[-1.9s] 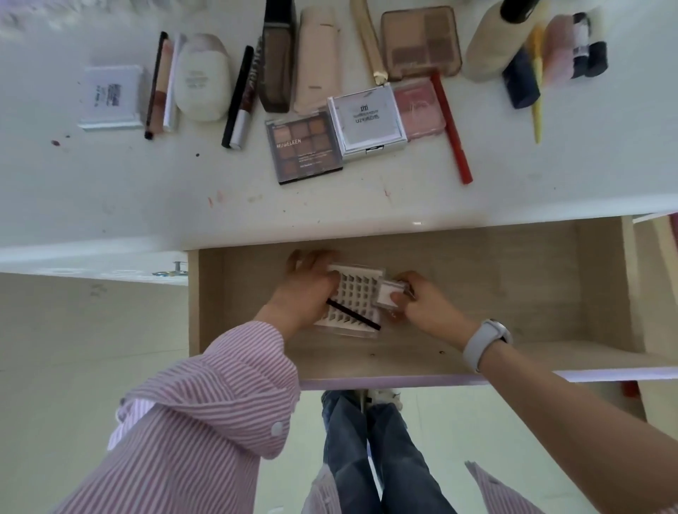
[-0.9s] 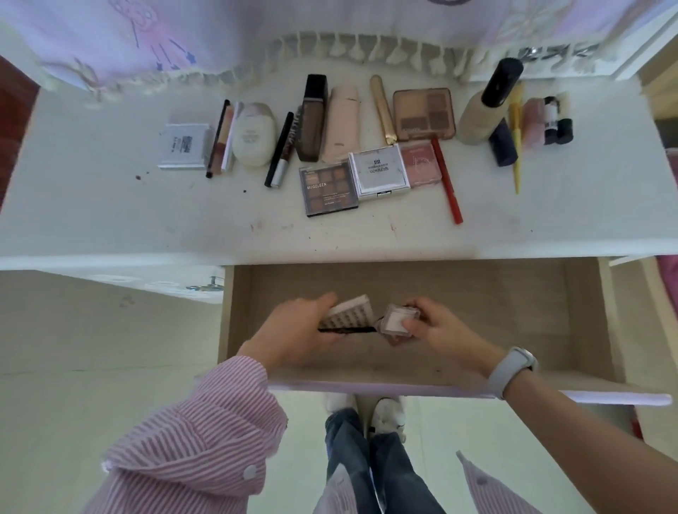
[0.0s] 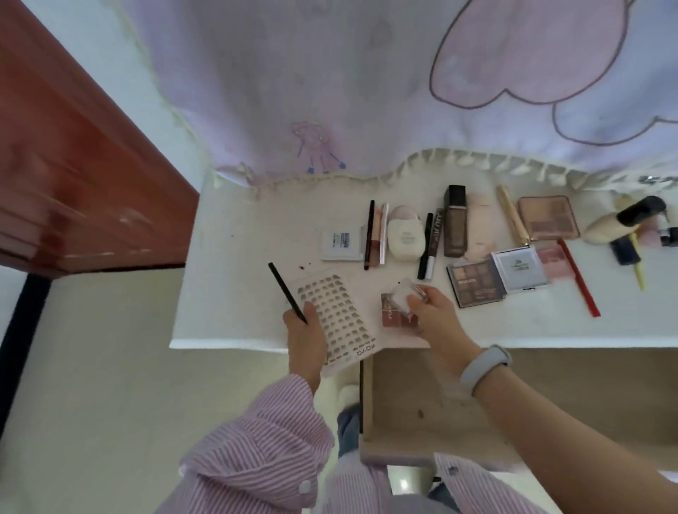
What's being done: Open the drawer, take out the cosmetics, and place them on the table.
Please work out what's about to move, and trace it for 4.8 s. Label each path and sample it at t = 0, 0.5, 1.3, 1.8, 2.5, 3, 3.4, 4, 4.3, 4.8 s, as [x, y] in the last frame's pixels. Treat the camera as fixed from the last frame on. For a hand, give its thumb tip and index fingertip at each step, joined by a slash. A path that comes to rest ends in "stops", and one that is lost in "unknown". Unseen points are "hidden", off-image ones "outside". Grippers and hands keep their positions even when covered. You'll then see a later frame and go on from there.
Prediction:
wooden drawer with lilac front: [540, 405] [540, 405] [540, 405] [540, 405] [540, 405] [540, 405] [540, 405] [523, 380] [518, 384] [517, 355]
false eyelash tray: [337, 320] [354, 308] [345, 284] stops
black cosmetic pencil: [287, 293] [303, 300] [347, 276] [393, 296] [458, 263] [433, 233] [434, 246] stops
small white square compact: [406, 296] [454, 305] [453, 308] [436, 306] stops
small pink eyeshadow palette: [397, 312] [427, 304] [427, 287] [427, 287] [409, 273] [397, 281] stops
left hand: [306, 300]/[306, 302] [322, 309]/[323, 309] [355, 295]/[359, 301] [386, 320]/[392, 323] [417, 314]/[415, 284] [395, 329]/[400, 302] [427, 345]/[424, 322] [503, 481]/[494, 466] [489, 472]/[488, 460] [489, 379]/[503, 321]
right hand: [409, 294]/[405, 285] [453, 308]/[452, 303] [462, 306]/[462, 306] [446, 311]/[446, 308] [457, 247]/[452, 255] [441, 238]/[445, 213] [493, 324]/[481, 307] [641, 478]/[624, 450] [670, 499]/[676, 488] [635, 371]/[668, 316]

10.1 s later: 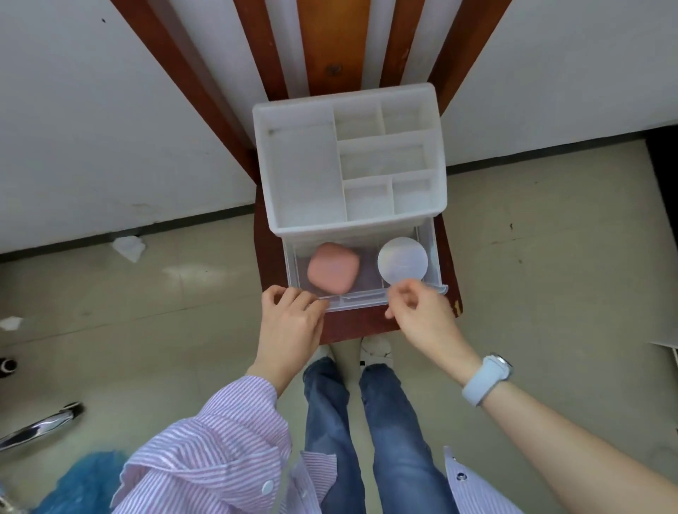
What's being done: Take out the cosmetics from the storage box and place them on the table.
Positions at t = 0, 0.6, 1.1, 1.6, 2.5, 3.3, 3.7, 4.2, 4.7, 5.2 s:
clear plastic drawer: [368, 269] [368, 269] [368, 269] [368, 269] [355, 252] [354, 234] stops
clear plastic drawer: hidden hidden hidden hidden hidden [353, 245] [358, 245] [366, 272] stops
pink rounded compact: [334, 267] [334, 267] [343, 263] [349, 302] hidden hidden hidden hidden hidden hidden
round silver-lidded powder jar: [403, 261] [384, 267] [409, 271] [385, 290] [269, 326] [275, 332] [271, 324] stops
pale pink lip gloss tube: hidden hidden hidden hidden hidden hidden hidden hidden [371, 235] [371, 259]
left hand: [312, 310]/[320, 307] [331, 311]/[328, 304] [353, 282]/[321, 237] [381, 322]/[350, 268] [273, 320]/[249, 300] [283, 329]/[260, 306] [278, 322]/[255, 299] [284, 319]/[266, 301] [284, 316]/[262, 300] [279, 318]/[259, 301]
right hand: [390, 289]/[384, 290] [372, 280]/[373, 244] [390, 281]/[404, 237] [383, 265]/[374, 233] [369, 276]/[365, 254] [355, 265]/[352, 240] [357, 268]/[350, 247] [371, 325]/[362, 302] [375, 290]/[378, 289] [380, 277]/[371, 243]

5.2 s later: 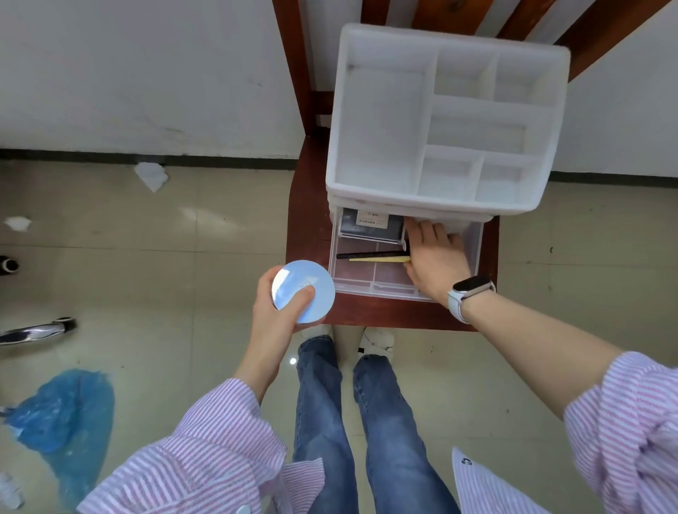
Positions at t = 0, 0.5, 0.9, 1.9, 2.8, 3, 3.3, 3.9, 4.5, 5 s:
clear plastic drawer: [403, 260] [403, 260] [403, 260] [403, 260] [403, 260] [406, 256] [412, 232] [413, 262] hidden hidden
pink rounded compact: hidden hidden hidden [335, 332] [292, 315] [291, 313] [287, 323] [211, 434] hidden outside
round silver-lidded powder jar: [303, 291] [297, 294] [285, 301] [327, 302] [273, 298] [270, 292] [265, 299] [157, 420] hidden hidden
black rectangular case with label: [372, 224] [372, 224] [372, 224] [371, 250] [375, 349] [367, 306] [367, 252] [303, 301] outside outside
black and yellow makeup brushes: [383, 256] [384, 256] [367, 263] [379, 233] [380, 336] [372, 301] [370, 234] [290, 328] hidden hidden
pale pink lip gloss tube: [419, 247] [410, 271] [396, 278] [403, 259] [410, 343] [396, 313] [398, 254] [354, 288] hidden hidden
left hand: [308, 287]/[289, 263] [301, 289]/[281, 265] [290, 296]/[270, 273] [333, 299]/[324, 275] [286, 296]/[274, 275] [280, 289]/[266, 270] [273, 299]/[260, 276] [168, 413]/[148, 379] unknown
right hand: [420, 269]/[418, 229] [413, 260]/[405, 241] [398, 269]/[376, 242] [400, 261]/[394, 232] [394, 337]/[388, 323] [398, 308]/[388, 291] [393, 249]/[389, 233] [327, 298]/[333, 293] unknown

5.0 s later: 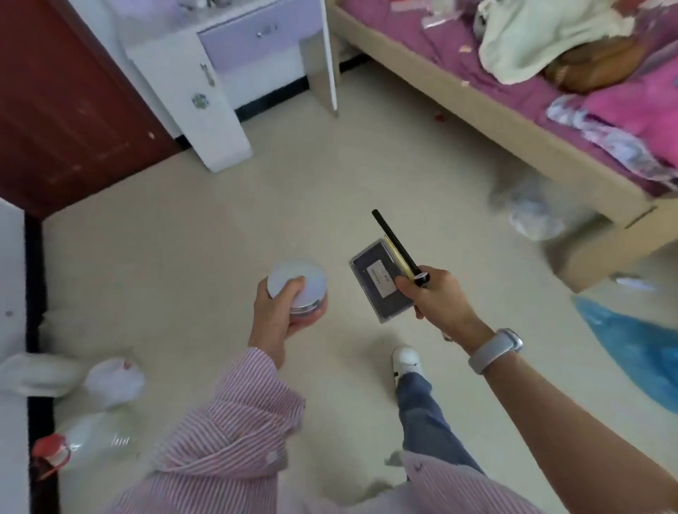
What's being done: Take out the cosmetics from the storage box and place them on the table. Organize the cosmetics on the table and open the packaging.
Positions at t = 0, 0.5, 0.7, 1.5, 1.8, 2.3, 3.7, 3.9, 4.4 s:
pink rounded compact: [307, 315] [262, 111] [234, 75] outside [163, 6] [148, 29] [139, 21] stops
round silver-lidded powder jar: [297, 285] [243, 88] [216, 54] outside outside [137, 19] [137, 10] stops
black rectangular case with label: [381, 280] [305, 75] [274, 42] outside outside [156, 5] [144, 18] [139, 19] [144, 25]
black and yellow makeup brushes: [400, 251] [314, 47] [280, 14] outside outside outside [141, 12] [137, 14] [150, 12]
pale pink lip gloss tube: [422, 279] [333, 72] [299, 37] outside outside [168, 4] [154, 14] [151, 16] [161, 13]
left hand: [303, 279]/[293, 270] [243, 75]/[229, 84] [217, 43]/[205, 54] outside outside [136, 12]/[135, 27] [121, 22]/[120, 28] [132, 25]/[129, 27] [148, 30]/[143, 31]
right hand: [396, 276]/[404, 289] [316, 74]/[321, 81] [284, 40]/[290, 53] outside outside [159, 4]/[164, 10] [147, 15]/[151, 20] [145, 16]/[148, 21] [158, 14]/[157, 18]

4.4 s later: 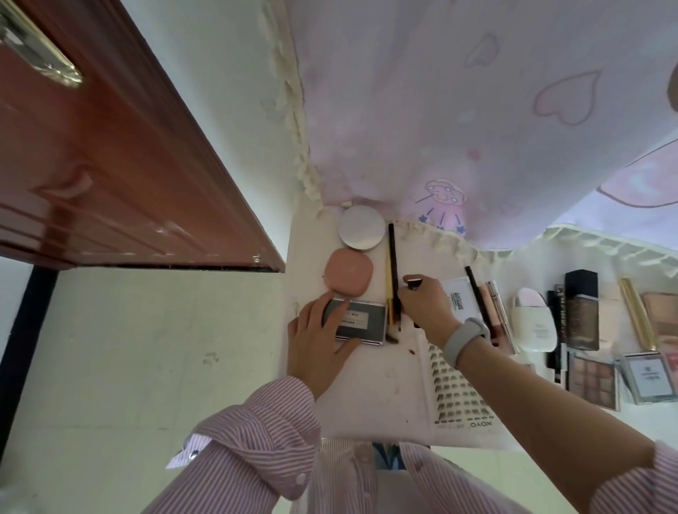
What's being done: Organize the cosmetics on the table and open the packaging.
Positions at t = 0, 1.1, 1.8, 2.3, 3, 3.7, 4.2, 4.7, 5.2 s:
pale pink lip gloss tube: [413, 283] [404, 286] [415, 282] [408, 446] outside outside [415, 505] outside [315, 472]
black lip gloss applicator cap: hidden hidden hidden [433, 428] [423, 493] [426, 478] [427, 467] [401, 352] [366, 376]
left hand: [357, 339]/[343, 306] [350, 358]/[311, 330] [389, 391]/[357, 374] [396, 458]/[396, 444] outside outside outside outside [320, 469]/[323, 447]
right hand: [405, 287]/[397, 279] [408, 316]/[398, 295] [419, 286]/[415, 272] [423, 432]/[409, 423] [405, 475]/[381, 496] [420, 475]/[395, 476] [421, 476]/[388, 485] [399, 358]/[388, 363] [361, 382]/[358, 385]

